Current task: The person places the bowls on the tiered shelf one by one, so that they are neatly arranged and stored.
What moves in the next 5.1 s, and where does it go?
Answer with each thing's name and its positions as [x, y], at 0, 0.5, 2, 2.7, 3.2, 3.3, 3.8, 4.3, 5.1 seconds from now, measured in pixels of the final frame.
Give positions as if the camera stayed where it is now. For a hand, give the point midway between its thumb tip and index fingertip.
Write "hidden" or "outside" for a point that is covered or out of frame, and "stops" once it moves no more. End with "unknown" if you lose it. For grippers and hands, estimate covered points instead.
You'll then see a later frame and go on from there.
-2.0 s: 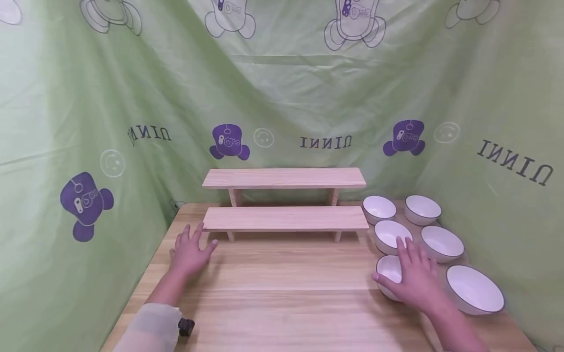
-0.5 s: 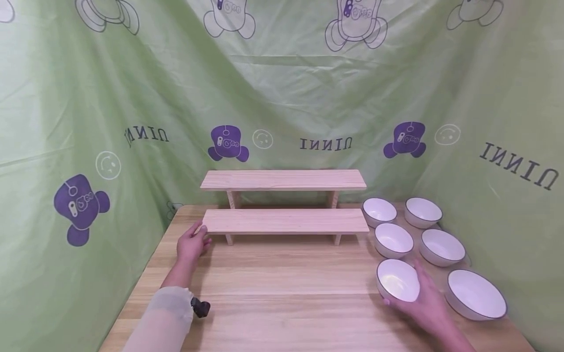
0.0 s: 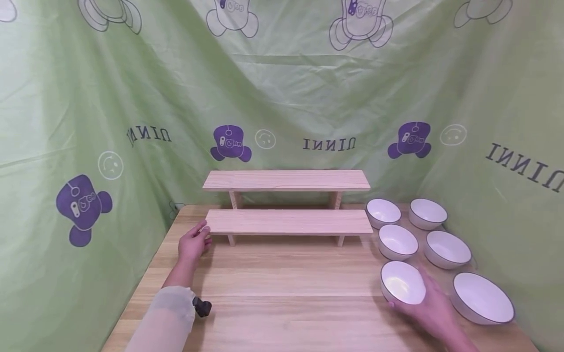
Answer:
white bowl with dark rim: hidden [400, 278] [365, 238] [346, 227] [333, 218] [331, 216] [316, 209] [304, 200] [285, 184]

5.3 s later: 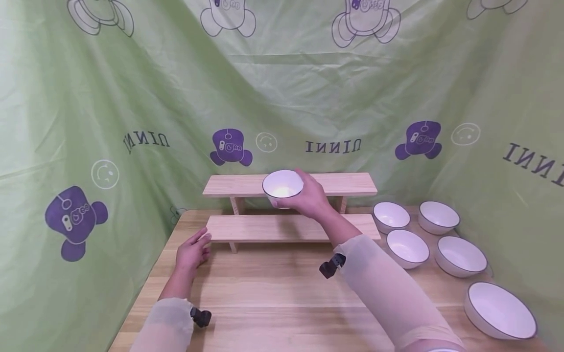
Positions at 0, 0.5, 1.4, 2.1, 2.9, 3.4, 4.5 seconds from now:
white bowl with dark rim: [283, 188] [273, 182] [263, 173] [262, 175] stops
right hand: [285, 185] [276, 181] [266, 171] [264, 172] [260, 171] [266, 171] [294, 172]

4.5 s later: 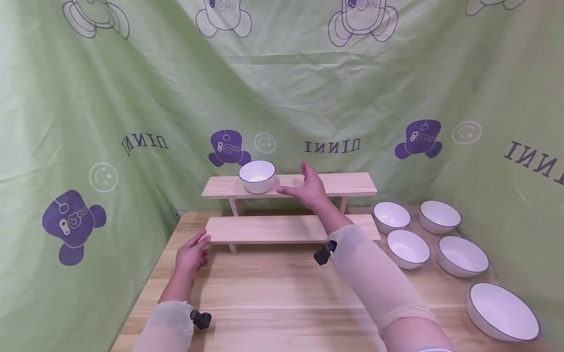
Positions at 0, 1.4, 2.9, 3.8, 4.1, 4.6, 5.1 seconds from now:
right hand: [292, 173] [327, 189] [376, 225] [394, 239] [400, 246] [412, 254] [428, 260]

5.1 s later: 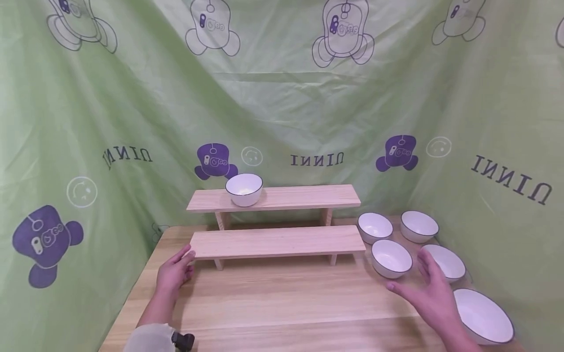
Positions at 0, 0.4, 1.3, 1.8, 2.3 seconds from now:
right hand: [409, 266] [422, 273] [454, 288] [471, 297] [483, 305]

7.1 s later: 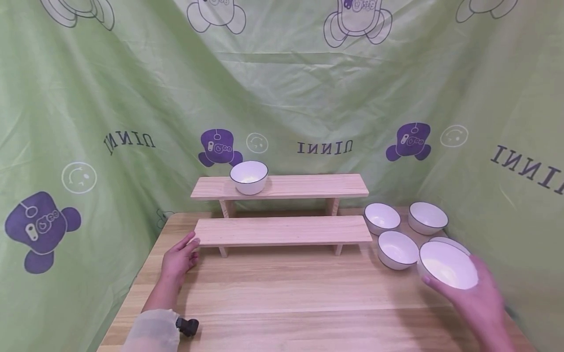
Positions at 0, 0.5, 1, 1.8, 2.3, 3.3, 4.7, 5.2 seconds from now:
white bowl with dark rim: [448, 268] [432, 259] [422, 252] [397, 239] [378, 228] [352, 211] [318, 193] [307, 186]
right hand: [457, 267] [440, 258] [428, 251] [401, 237] [383, 227] [357, 209] [321, 191] [309, 184]

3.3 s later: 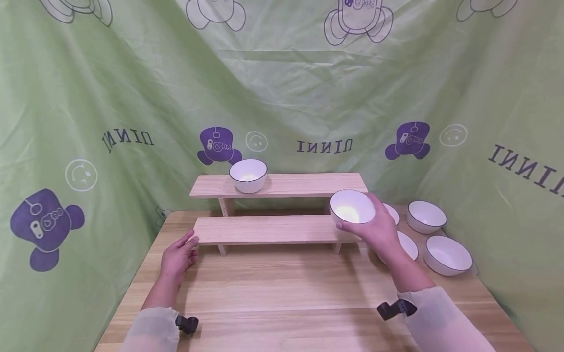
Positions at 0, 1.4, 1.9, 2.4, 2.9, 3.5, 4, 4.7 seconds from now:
white bowl with dark rim: [352, 210] [317, 192] [306, 184] [293, 180] [291, 176] stops
right hand: [356, 208] [320, 190] [308, 183] [296, 178] [293, 174] [294, 170] [295, 170] [307, 172]

